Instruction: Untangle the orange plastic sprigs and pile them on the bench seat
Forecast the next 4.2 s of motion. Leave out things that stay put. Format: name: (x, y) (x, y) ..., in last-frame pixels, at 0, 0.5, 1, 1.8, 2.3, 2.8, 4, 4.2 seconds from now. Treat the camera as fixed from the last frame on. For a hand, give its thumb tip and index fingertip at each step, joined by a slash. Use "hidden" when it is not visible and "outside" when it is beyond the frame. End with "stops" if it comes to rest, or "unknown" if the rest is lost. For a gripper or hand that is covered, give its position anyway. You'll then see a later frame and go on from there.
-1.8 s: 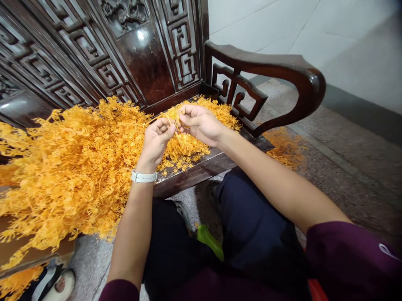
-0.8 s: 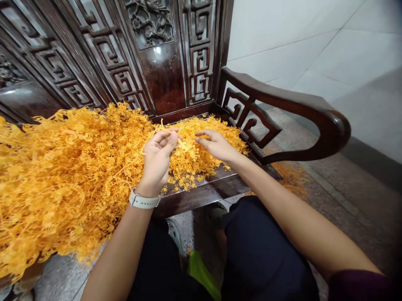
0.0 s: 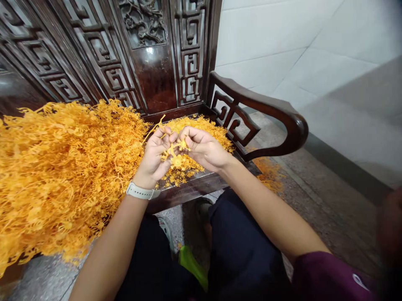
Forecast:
orange plastic sprig: (171, 145) (157, 143) (167, 130) (165, 151) (132, 142) (154, 132) (133, 133) (129, 134)
left hand: (180, 142)/(169, 135) (162, 134)/(153, 127) (171, 131)/(158, 128) (167, 150)/(155, 138) (145, 128)/(131, 132) (157, 127)/(147, 127) (130, 121)/(135, 133) (122, 121)/(127, 142)
right hand: (183, 140)/(185, 144) (189, 128)/(191, 128) (173, 143)/(175, 138) (181, 153)/(181, 151) (178, 173)/(180, 170) (187, 129)/(188, 129) (184, 139)/(183, 139) (182, 144)/(184, 148)

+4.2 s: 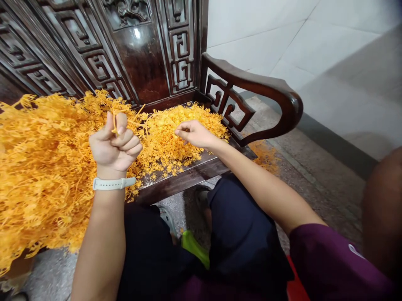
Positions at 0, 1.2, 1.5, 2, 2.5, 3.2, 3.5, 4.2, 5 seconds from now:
orange plastic sprig: hidden (163, 126) (162, 116) (140, 105) (153, 117) (146, 124) (156, 126) (165, 144) (168, 132)
left hand: (107, 111)/(114, 132) (144, 137)/(168, 158) (141, 125)/(162, 112) (156, 125)/(148, 120) (158, 131)/(150, 128) (163, 136)/(161, 134) (170, 136)/(167, 142) (171, 165)/(157, 164) (177, 156)/(169, 155)
right hand: (175, 133)/(177, 137) (183, 111)/(179, 105) (186, 136)/(166, 143) (172, 148)/(157, 146) (187, 114)/(185, 104) (177, 112)/(178, 117) (181, 113)/(180, 119) (170, 133)/(174, 139) (172, 108)/(175, 116)

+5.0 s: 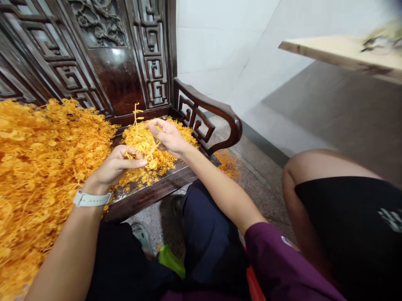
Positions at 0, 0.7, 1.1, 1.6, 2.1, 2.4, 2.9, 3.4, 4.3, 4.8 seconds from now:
orange plastic sprig: (141, 142) (131, 149) (132, 143) (111, 136) (100, 154) (109, 149) (113, 146) (134, 135) (127, 148) (144, 145)
left hand: (149, 164)/(142, 164) (137, 157)/(130, 160) (145, 152)/(140, 157) (121, 154)/(118, 160) (117, 160)/(109, 167) (121, 162)/(114, 169) (126, 155)/(120, 160) (148, 150)/(138, 160) (139, 158)/(135, 161) (154, 156)/(140, 164)
right hand: (145, 123)/(148, 128) (159, 127)/(161, 134) (151, 129)/(155, 139) (158, 124)/(161, 129) (144, 131)/(145, 130) (140, 128)/(140, 131) (129, 139)/(136, 141) (157, 123)/(160, 132) (127, 152)/(133, 146) (158, 133)/(167, 139)

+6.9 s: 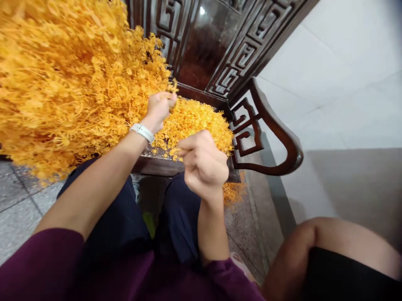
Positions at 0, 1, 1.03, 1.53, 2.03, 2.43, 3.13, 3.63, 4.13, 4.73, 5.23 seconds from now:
orange plastic sprig: (172, 89) (180, 128) (180, 128) (183, 124) (186, 104) (213, 112) (196, 90) (209, 94) (199, 99) (171, 99) (183, 102)
left hand: (186, 101)/(179, 104) (178, 93)/(181, 108) (176, 92)/(180, 108) (174, 83)/(181, 105) (196, 103)/(190, 117) (224, 122)/(207, 130) (205, 85)/(209, 99) (207, 99)/(202, 105) (210, 101)/(189, 113) (170, 55)/(170, 85) (183, 75)/(189, 104)
right hand: (185, 145)/(183, 160) (198, 121)/(199, 112) (199, 121)/(200, 111) (201, 120)/(191, 124) (220, 119)/(214, 124) (227, 112)/(222, 118) (219, 105)/(219, 105) (206, 109)/(204, 105) (205, 107)/(204, 112) (209, 117)/(211, 115) (196, 109)/(193, 112)

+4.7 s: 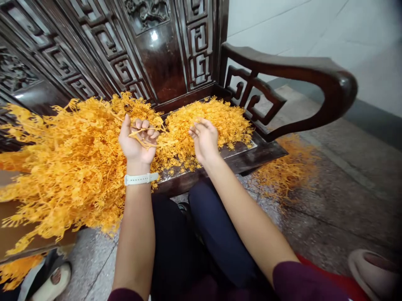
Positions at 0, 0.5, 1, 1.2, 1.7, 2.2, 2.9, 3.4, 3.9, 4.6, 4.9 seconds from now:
orange plastic sprig: (148, 136) (156, 133) (173, 143) (176, 144) (181, 149) (152, 156) (167, 131) (167, 139) (167, 135) (171, 136) (170, 137)
left hand: (128, 111)/(138, 129) (145, 114)/(158, 133) (159, 113)/(170, 128) (163, 114)/(174, 128) (165, 110)/(174, 135) (129, 120)/(146, 140) (183, 126)/(181, 132) (184, 128)/(182, 141) (187, 129)/(186, 136) (188, 136)/(189, 149) (187, 137)/(190, 146)
right hand: (195, 121)/(197, 118) (168, 131)/(171, 133) (188, 119)/(193, 130) (191, 117)/(196, 128) (207, 113)/(216, 118) (210, 115)/(212, 112) (186, 129)/(192, 127) (186, 139)/(191, 135) (193, 129)/(194, 126) (187, 126)/(195, 125) (198, 117)/(195, 121)

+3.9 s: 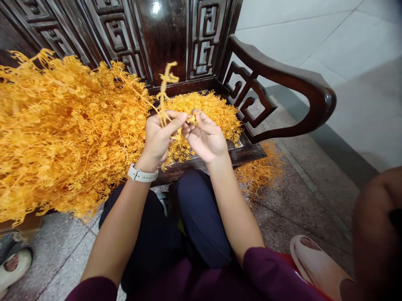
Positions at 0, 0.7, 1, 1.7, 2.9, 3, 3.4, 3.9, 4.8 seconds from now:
orange plastic sprig: (165, 117) (169, 118) (169, 119) (171, 119) (172, 128) (172, 129) (156, 118) (168, 119) (162, 123)
left hand: (188, 113)/(185, 122) (189, 121)/(187, 136) (188, 121)/(189, 133) (189, 121)/(185, 135) (189, 124)/(179, 144) (190, 129)/(180, 148) (181, 117)/(179, 135) (187, 121)/(186, 133) (197, 130)/(187, 138)
right hand: (194, 115)/(194, 113) (190, 110)/(197, 111) (204, 100)/(198, 107) (189, 120)/(191, 127) (195, 114)/(193, 131) (198, 116)/(194, 135) (210, 109)/(204, 131) (190, 119)/(192, 126) (196, 122)/(195, 133)

